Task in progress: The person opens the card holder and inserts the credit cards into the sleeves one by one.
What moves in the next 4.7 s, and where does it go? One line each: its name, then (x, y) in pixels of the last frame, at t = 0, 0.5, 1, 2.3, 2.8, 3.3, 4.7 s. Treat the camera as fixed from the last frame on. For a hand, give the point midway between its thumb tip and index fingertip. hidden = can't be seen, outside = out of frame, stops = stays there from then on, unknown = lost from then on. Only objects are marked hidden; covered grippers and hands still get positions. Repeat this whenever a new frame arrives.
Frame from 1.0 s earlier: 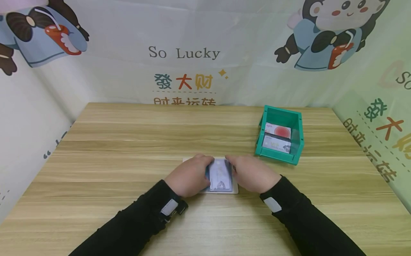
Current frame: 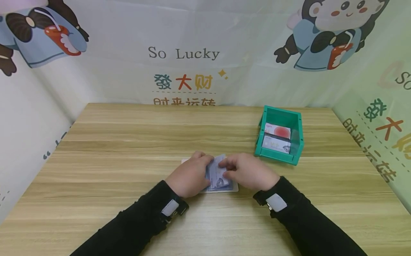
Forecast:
white patterned credit card: (220, 174) (221, 172) (216, 172) (202, 172) stops
left hand: (207, 166) (198, 162) (202, 170) (192, 155) (196, 168) stops
right hand: (216, 168) (217, 166) (211, 161) (204, 179) (227, 160) (263, 137) (265, 137)

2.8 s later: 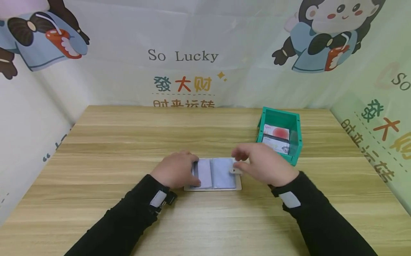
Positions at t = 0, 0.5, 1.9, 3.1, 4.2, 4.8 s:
white patterned credit card: (276, 145) (276, 145) (269, 143) (269, 143) (276, 139) (261, 135)
right hand: (226, 160) (262, 138) (264, 138) (263, 136) (268, 132) (255, 127)

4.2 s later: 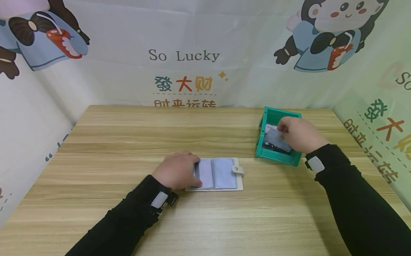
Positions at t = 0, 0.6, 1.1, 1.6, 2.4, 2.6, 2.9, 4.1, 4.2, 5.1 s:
white patterned credit card: (278, 139) (264, 135) (230, 156) (222, 168) (219, 172) (221, 170) (219, 172) (214, 173) (213, 173) (208, 174)
right hand: (270, 132) (257, 127) (226, 148) (216, 160) (215, 164) (217, 163) (215, 164) (210, 167) stops

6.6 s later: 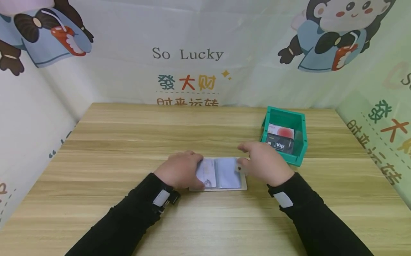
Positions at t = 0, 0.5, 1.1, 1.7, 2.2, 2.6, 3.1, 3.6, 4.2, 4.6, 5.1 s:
left hand: (199, 170) (199, 169) (200, 167) (201, 155) (206, 150) (213, 157) (210, 162) (212, 165) stops
right hand: (229, 154) (228, 170) (227, 171) (226, 170) (220, 169) (218, 166) (222, 164) (222, 165) (214, 167) (214, 168) (214, 171)

